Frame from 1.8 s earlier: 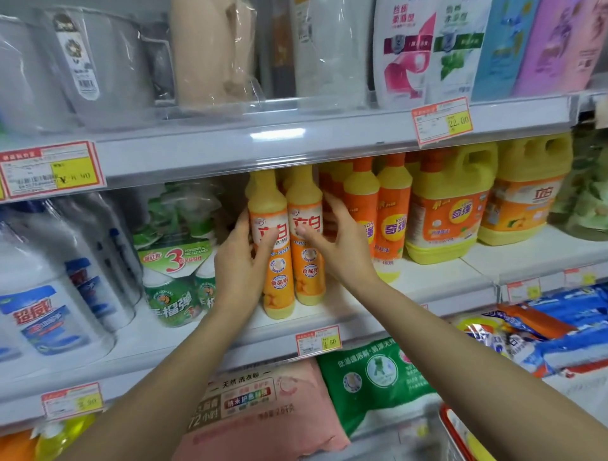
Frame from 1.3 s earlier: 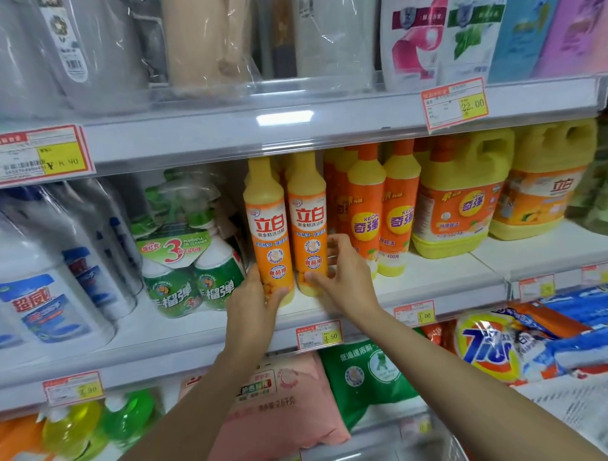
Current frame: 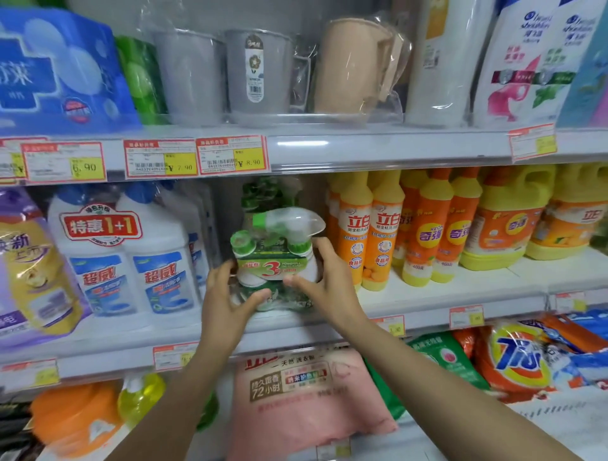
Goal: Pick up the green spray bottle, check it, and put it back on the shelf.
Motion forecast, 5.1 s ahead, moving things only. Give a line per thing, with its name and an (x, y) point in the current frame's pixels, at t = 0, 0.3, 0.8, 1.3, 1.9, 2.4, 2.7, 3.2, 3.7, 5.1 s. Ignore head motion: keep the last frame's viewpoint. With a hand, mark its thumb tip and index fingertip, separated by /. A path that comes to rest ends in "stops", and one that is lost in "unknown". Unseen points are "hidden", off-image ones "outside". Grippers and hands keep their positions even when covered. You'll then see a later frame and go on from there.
green spray bottle twin pack: (276, 264) (309, 248) (443, 377) (468, 374) (460, 393) (473, 433) (433, 460) outside outside hidden
green spray bottle twin pack: (266, 198) (266, 198) (266, 198) (266, 198) (266, 198) (266, 198) (266, 198) (266, 198) hidden (262, 238)
left hand: (275, 289)/(243, 261) (293, 287)/(264, 239) (423, 372)/(400, 365) (515, 444)/(441, 366) (452, 436)/(434, 414) (463, 452)/(436, 417) (394, 397)/(390, 369) outside outside (268, 351)/(259, 309)
right hand: (284, 278)/(299, 247) (322, 265)/(339, 229) (500, 406)/(464, 362) (529, 379)/(488, 351) (477, 400)/(491, 369) (465, 380)/(466, 358) (440, 419)/(426, 378) outside/(372, 444) outside (262, 251)/(291, 236)

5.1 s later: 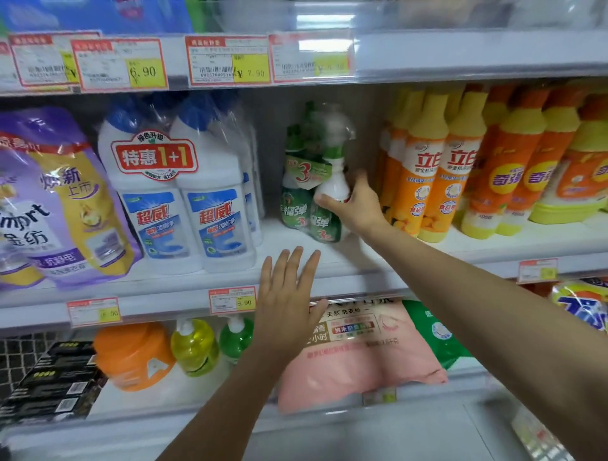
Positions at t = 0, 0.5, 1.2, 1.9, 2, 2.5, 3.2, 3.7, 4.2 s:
green spray bottle twin pack: (313, 183) (350, 196) (562, 328) (510, 381) (511, 387) (529, 426) (443, 430) outside outside
left hand: (324, 298)/(311, 257) (323, 241)/(284, 218) (506, 328)/(448, 300) (459, 347)/(473, 332) (457, 356)/(479, 351) (501, 416)/(448, 356) (391, 361)/(395, 319) outside/(371, 446) outside
right hand: (314, 197)/(343, 182) (381, 188)/(384, 194) (540, 379)/(553, 284) (530, 336)/(496, 305) (517, 350)/(485, 354) (554, 327)/(515, 283) (446, 362)/(418, 339) (431, 432)/(410, 408) outside/(414, 460)

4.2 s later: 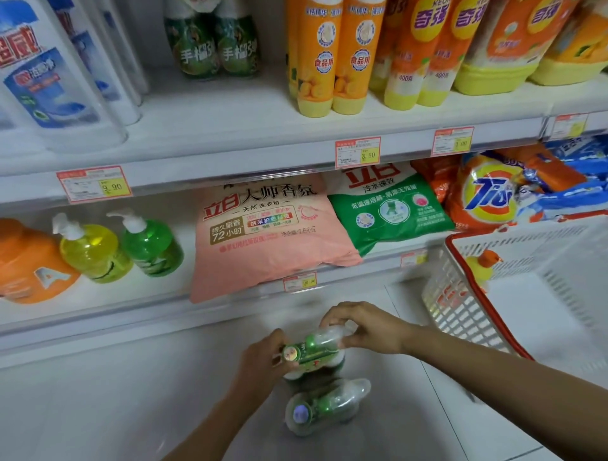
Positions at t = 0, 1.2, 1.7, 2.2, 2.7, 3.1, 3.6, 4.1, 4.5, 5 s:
green spray bottle twin pack: (212, 33) (217, 23) (236, 52) (272, 140) (258, 136) (262, 167) (246, 175) (237, 130) (219, 54) (218, 61)
left hand: (298, 364)/(288, 350) (185, 175)/(182, 136) (154, 144)/(146, 104) (176, 140)/(198, 139) (232, 67)/(214, 84) (169, 114)/(234, 135) (265, 186)/(214, 149) (170, 120)/(154, 88) (178, 44)/outside (194, 54)/(166, 41)
right hand: (337, 342)/(322, 327) (183, 43)/(224, 26) (183, 6)/(224, 41) (245, 157)/(251, 94) (249, 206)/(257, 84) (308, 121)/(299, 127) (154, 69)/(215, 15) outside (210, 15)/outside (220, 23)/outside

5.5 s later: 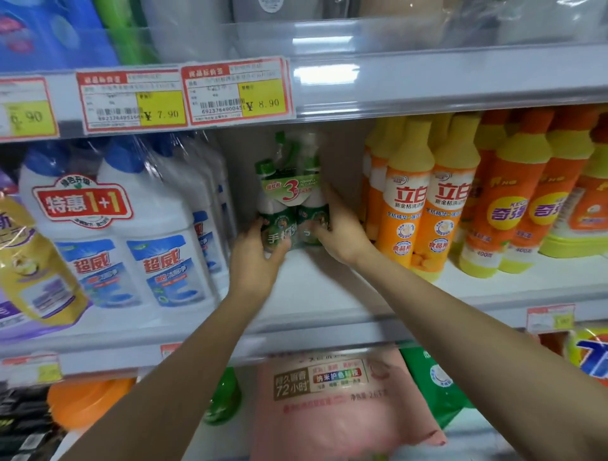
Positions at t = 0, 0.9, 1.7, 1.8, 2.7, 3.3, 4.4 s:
green spray bottle twin pack: hidden outside hidden hidden hidden outside (304, 310)
green spray bottle twin pack: hidden outside (304, 252) (307, 242) (295, 213) (283, 172) (283, 172)
green spray bottle twin pack: (293, 195) (280, 163) (280, 163) (280, 163) (280, 163) hidden hidden
left hand: (289, 237)/(270, 222) outside (284, 289)/(246, 240) (285, 280)/(254, 232) (293, 257)/(264, 228) outside (289, 367)/(256, 295)
right hand: (305, 222)/(315, 189) outside (347, 248)/(383, 161) (323, 275)/(379, 181) (312, 247)/(335, 197) outside (338, 339)/(345, 263)

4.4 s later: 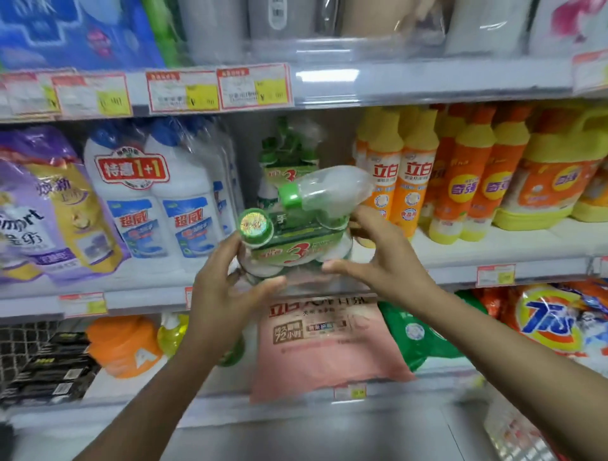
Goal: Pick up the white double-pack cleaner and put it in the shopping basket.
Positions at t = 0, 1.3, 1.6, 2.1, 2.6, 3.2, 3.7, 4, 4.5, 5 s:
green spray bottle twin pack: (297, 242) (292, 197) stops
white double-pack cleaner with blue caps: (155, 198) (166, 204) (148, 224) (221, 248) (330, 268) (370, 303) (395, 321) (429, 330) (486, 319) outside
left hand: (286, 283)/(263, 236) (141, 225)/(112, 199) (133, 249)/(112, 223) (166, 292)/(193, 266) (335, 334)/(298, 330) (333, 302)/(336, 315) (367, 306)/(333, 281) (467, 370)/(457, 362) (443, 314)/(431, 309) (556, 373)/(545, 338)
right hand: (321, 264)/(328, 214) (164, 202)/(197, 166) (165, 234)/(182, 192) (258, 227)/(270, 193) (291, 283)/(346, 241) (405, 250)/(393, 244) (421, 293)/(410, 285) (443, 301)/(433, 289) (520, 310)/(507, 286) outside

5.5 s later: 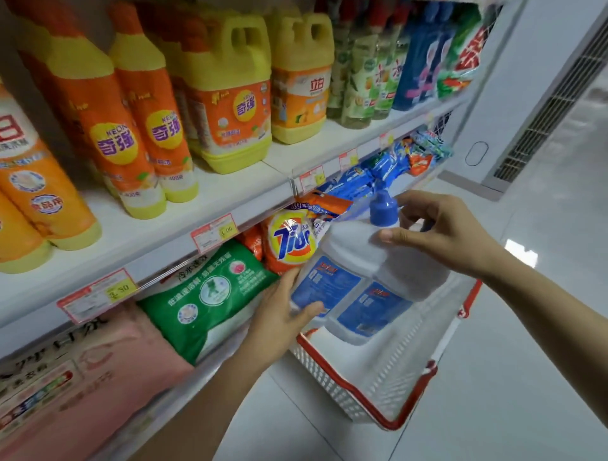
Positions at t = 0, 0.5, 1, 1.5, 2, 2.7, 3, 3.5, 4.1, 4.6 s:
white double-pack cleaner with blue caps: (371, 271) (373, 326) (352, 355) (342, 373) hidden hidden hidden hidden hidden hidden
left hand: (327, 302)/(312, 264) (331, 358)/(322, 320) (328, 357)/(313, 312) (175, 343)/(186, 322) outside unknown
right hand: (376, 236)/(383, 222) (365, 295)/(372, 281) (339, 335)/(348, 321) (250, 302)/(254, 291) outside unknown

